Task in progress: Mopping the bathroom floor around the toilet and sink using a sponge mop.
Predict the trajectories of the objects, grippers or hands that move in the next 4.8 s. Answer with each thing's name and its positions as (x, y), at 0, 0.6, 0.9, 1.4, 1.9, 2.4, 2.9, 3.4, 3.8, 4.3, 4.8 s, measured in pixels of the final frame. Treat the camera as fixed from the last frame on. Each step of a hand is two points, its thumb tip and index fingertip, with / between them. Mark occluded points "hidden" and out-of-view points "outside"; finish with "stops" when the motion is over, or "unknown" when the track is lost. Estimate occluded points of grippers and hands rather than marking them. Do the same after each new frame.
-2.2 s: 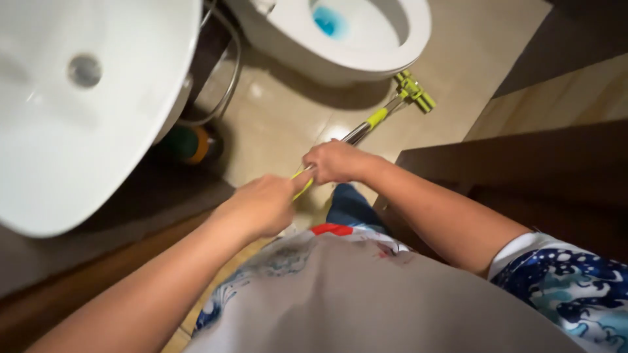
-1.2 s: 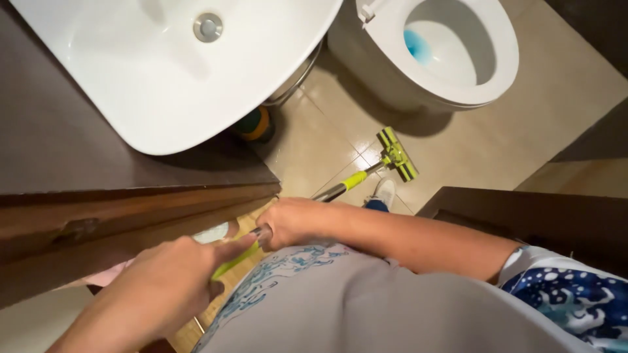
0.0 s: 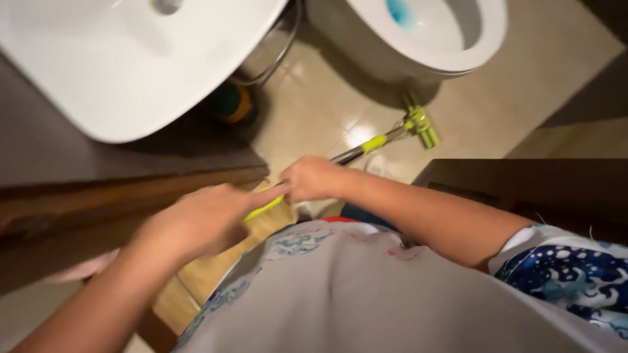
lime-green sponge mop: (348, 156) (424, 111) (483, 70) (361, 146) (387, 132) (489, 69) (360, 133) (402, 110) (481, 74) (384, 120) (375, 127)
left hand: (237, 230)/(288, 187) (343, 178)/(377, 137) (423, 117)/(447, 94) (251, 212)/(298, 177) (296, 204)/(329, 166) (429, 111)/(450, 95) (256, 210)/(296, 165) (316, 173)/(355, 135) (419, 114)/(444, 96) (297, 176)/(332, 145) (289, 214)/(312, 173)
right hand: (295, 198)/(297, 188) (368, 162)/(356, 155) (434, 109)/(434, 94) (302, 190)/(303, 178) (326, 186)/(320, 177) (439, 111)/(440, 91) (294, 185)/(290, 173) (339, 163)/(333, 152) (428, 113)/(433, 98) (324, 157)/(325, 149) (318, 186)/(319, 179)

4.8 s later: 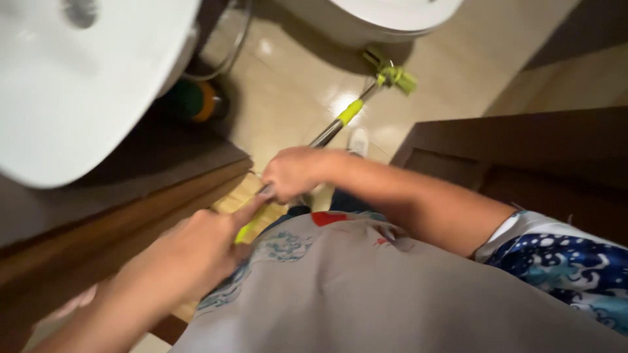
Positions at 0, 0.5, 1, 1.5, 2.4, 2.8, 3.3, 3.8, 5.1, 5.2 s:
lime-green sponge mop: (329, 132) (433, 40) (384, 97) (324, 147) (422, 53) (315, 142) (424, 54) (438, 42) (489, 14) (474, 25)
left hand: (238, 258)/(263, 200) (367, 113)/(381, 103) (298, 169)/(341, 140) (207, 265)/(232, 217) (328, 106)/(374, 81) (170, 254)/(218, 196) (347, 114)/(377, 85) (363, 86)/(400, 65) (418, 69)/(453, 41) (401, 67)/(436, 50)
right hand: (280, 202)/(281, 192) (376, 105)/(385, 80) (323, 148)/(338, 130) (270, 214)/(266, 205) (365, 104)/(370, 86) (247, 201)/(245, 191) (370, 104)/(370, 95) (383, 75)/(390, 68) (445, 42)/(447, 30) (418, 56)/(425, 46)

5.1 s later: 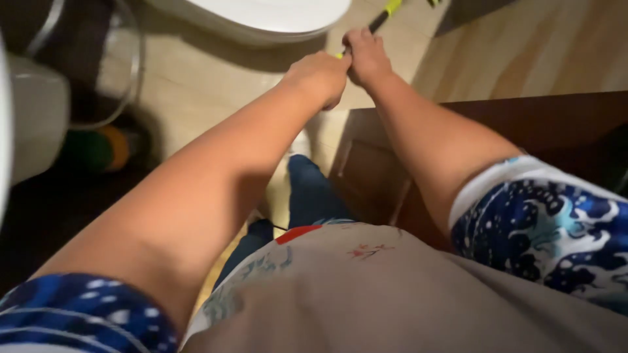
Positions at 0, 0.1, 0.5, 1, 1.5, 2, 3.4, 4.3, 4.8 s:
lime-green sponge mop: (378, 22) (364, 39) (271, 152) (363, 64) (286, 123) (236, 174) (176, 257) (128, 293) (139, 323)
left hand: (319, 100)/(347, 60) (298, 108)/(330, 79) (165, 295)/(213, 226) (312, 132)/(329, 106) (189, 238)/(236, 181) (123, 346)/(173, 262) outside outside outside
right hand: (346, 51)/(345, 38) (323, 73)/(326, 61) (230, 210)/(231, 203) (330, 102)/(331, 83) (249, 169)/(254, 158) (210, 231)/(212, 217) (203, 294)/(195, 276) (188, 322)/(179, 314) (196, 350)/(187, 348)

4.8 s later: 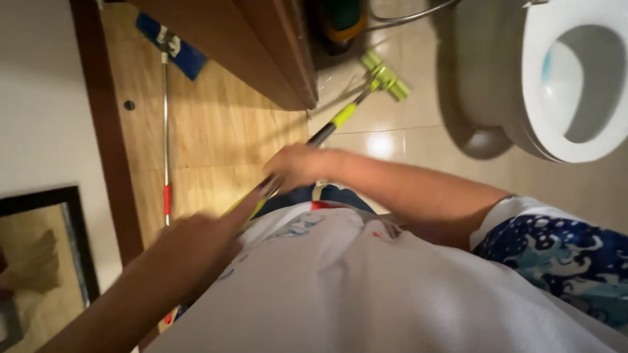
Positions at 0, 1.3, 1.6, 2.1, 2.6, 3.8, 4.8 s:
lime-green sponge mop: (322, 134) (336, 144) (382, 87) (320, 122) (336, 175) (387, 157) (389, 180)
left hand: (236, 250)/(262, 189) (259, 256)/(274, 206) (330, 169)/(339, 130) (219, 206)/(254, 160) (175, 174)/(252, 172) (259, 146)/(319, 140) (241, 175)/(296, 160)
right hand: (282, 192)/(275, 183) (292, 210)/(278, 201) (348, 134)/(339, 121) (281, 158)/(284, 150) (273, 176)/(279, 169) (324, 144)/(323, 135) (317, 169)/(320, 162)

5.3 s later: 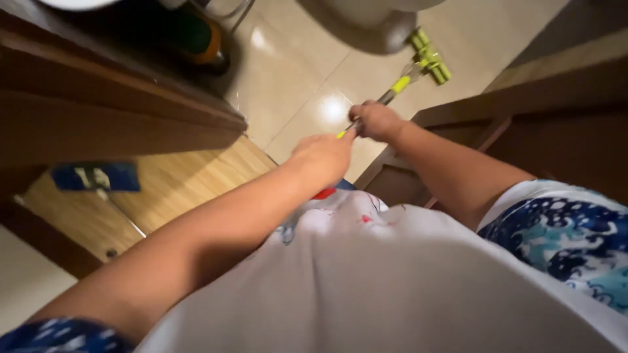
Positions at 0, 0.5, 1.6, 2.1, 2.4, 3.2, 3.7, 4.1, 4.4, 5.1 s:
lime-green sponge mop: (387, 98) (221, 225) (202, 247) (188, 254) (227, 170) (218, 144) (226, 101) (203, 275) (238, 217) (232, 238)
left hand: (341, 148)/(349, 136) outside/(135, 297) outside outside (196, 282)/(193, 236) (211, 248)/(201, 204) (235, 172)/(224, 133) outside/(157, 309) (175, 325)/(185, 289) outside/(165, 304)
right hand: (354, 138)/(350, 123) (180, 270)/(167, 262) (184, 292)/(179, 290) (181, 296)/(171, 297) (240, 201)/(224, 190) (226, 173)/(211, 172) (239, 139)/(221, 123) (150, 350)/(165, 348) (213, 281)/(204, 274) (199, 288)/(196, 282)

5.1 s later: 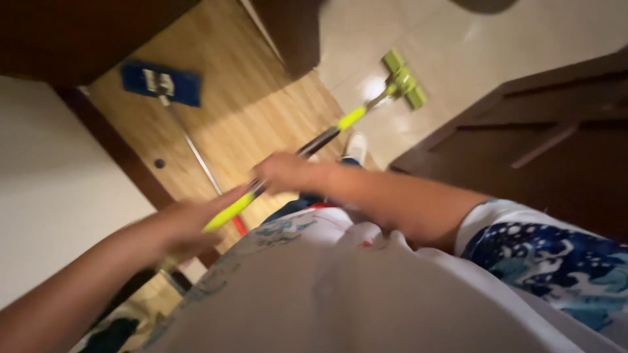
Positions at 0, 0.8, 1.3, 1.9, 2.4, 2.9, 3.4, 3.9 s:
lime-green sponge mop: (319, 141) (456, 49) (366, 92) (393, 67) (487, 36) (311, 121) (474, 28) (454, 33)
left hand: (219, 240)/(247, 185) (377, 96)/(412, 68) (254, 158)/(302, 122) (277, 129)/(327, 95) (407, 83)/(444, 62) (151, 234)/(205, 182) (396, 76)/(436, 48) (365, 85)/(408, 53)
right hand: (268, 192)/(265, 185) (396, 91)/(402, 75) (307, 139)/(311, 132) (324, 119)/(327, 108) (424, 76)/(431, 61) (238, 178)/(240, 171) (415, 63)/(421, 44) (398, 70)/(390, 44)

